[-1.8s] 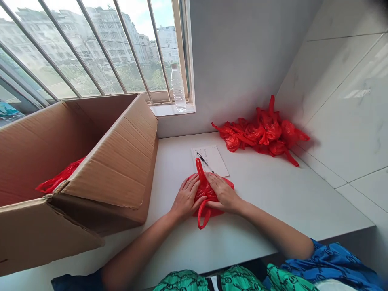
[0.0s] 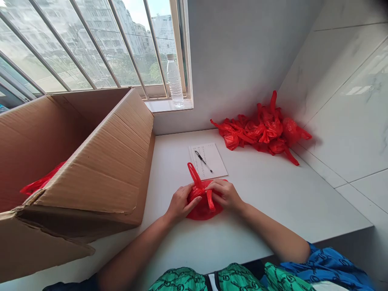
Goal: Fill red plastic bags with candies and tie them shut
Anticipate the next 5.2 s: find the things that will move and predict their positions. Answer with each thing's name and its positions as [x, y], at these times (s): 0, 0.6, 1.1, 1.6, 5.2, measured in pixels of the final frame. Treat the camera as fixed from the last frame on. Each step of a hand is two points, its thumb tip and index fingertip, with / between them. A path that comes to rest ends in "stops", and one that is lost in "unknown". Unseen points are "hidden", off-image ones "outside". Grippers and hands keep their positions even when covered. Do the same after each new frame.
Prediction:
left hand: [200, 196]/[200, 186] [194, 196]/[192, 192] [200, 199]/[205, 187] [199, 199]/[204, 189] [78, 148]/[70, 148]
right hand: [211, 191]/[205, 193] [211, 187]/[205, 187] [202, 199]/[196, 189] [202, 200]/[197, 190] unknown

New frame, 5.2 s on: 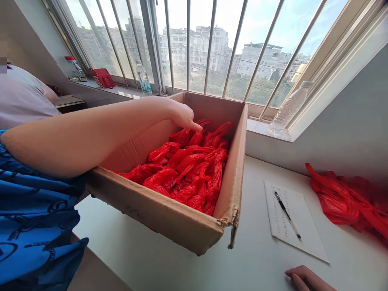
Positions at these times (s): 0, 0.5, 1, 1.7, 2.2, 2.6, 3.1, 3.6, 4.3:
red plastic bag of candies: hidden hidden hidden outside [384, 232] [309, 254] [311, 263] [296, 255] [315, 285]

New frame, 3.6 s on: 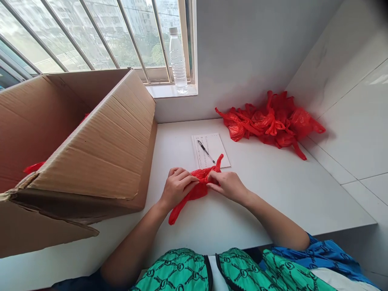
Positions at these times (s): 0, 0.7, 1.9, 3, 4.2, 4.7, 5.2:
red plastic bag of candies: [198, 184] [204, 194] [219, 188] [209, 196] [210, 196] [211, 194] [213, 191]
dark red wrapped candy: hidden hidden hidden hidden [203, 180] [199, 181] [213, 178]
left hand: [196, 180]/[197, 182] [202, 192]/[204, 186] [195, 203]/[198, 198] [192, 205]/[190, 189] [194, 190]/[194, 188] [191, 178]/[192, 181] [189, 184]/[196, 187]
right hand: [209, 184]/[212, 183] [209, 188]/[209, 186] [251, 162]/[249, 159] [229, 200]/[220, 185] [210, 185]/[210, 182] [209, 181]/[201, 177] [223, 180]/[214, 177]

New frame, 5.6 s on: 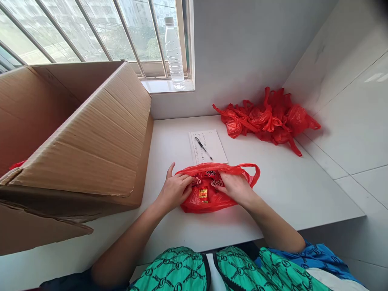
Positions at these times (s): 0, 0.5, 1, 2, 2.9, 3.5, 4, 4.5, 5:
red and white wrapped candy: [196, 181] [196, 181] [198, 180] [203, 177] [207, 180] [207, 183] [207, 183] hidden hidden
left hand: [190, 184]/[198, 183] [192, 182]/[198, 177] [192, 189]/[205, 183] [195, 181]/[190, 189] [194, 183]/[194, 187] [190, 184]/[189, 177] [184, 198]/[184, 188] [159, 180]/[165, 174] [162, 137]/[156, 121]
right hand: [216, 184]/[216, 176] [214, 187]/[207, 173] [217, 178]/[212, 171] [207, 178]/[207, 179] [210, 175]/[207, 171] [208, 187]/[203, 181] [248, 170]/[246, 160] [275, 145]/[274, 149] [256, 123]/[247, 110]

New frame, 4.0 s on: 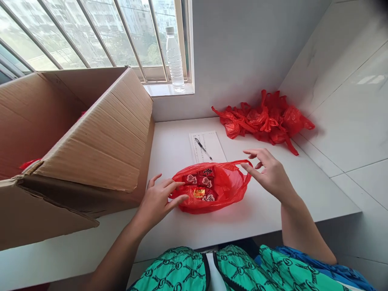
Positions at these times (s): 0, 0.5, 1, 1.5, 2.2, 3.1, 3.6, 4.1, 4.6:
red plastic bag of candies: [209, 188] [210, 186] [207, 177] [193, 180] [198, 181] [196, 180] [200, 185] [203, 185] [199, 190]
left hand: [185, 194]/[185, 185] [162, 173]/[167, 167] [166, 133]/[161, 119] [175, 167]/[166, 125] [198, 152]/[200, 157] [192, 141]/[204, 146] [174, 157]/[175, 151] [205, 187]/[202, 166] [202, 192]/[202, 174]
right hand: [245, 166]/[243, 157] [267, 140]/[267, 145] [248, 120]/[241, 109] [214, 177]/[206, 146] [193, 154]/[187, 138] [200, 154]/[204, 155] [238, 211]/[238, 211] [201, 193]/[199, 160] [200, 194]/[197, 168]

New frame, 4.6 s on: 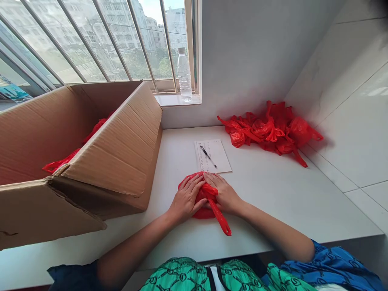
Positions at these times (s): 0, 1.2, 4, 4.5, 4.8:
left hand: [207, 200]/[207, 181] [186, 187]/[186, 178] unknown
right hand: [204, 202]/[202, 175] [218, 187]/[212, 188] [263, 120]/[265, 120] [264, 119]/[267, 118] [268, 117]/[269, 117]

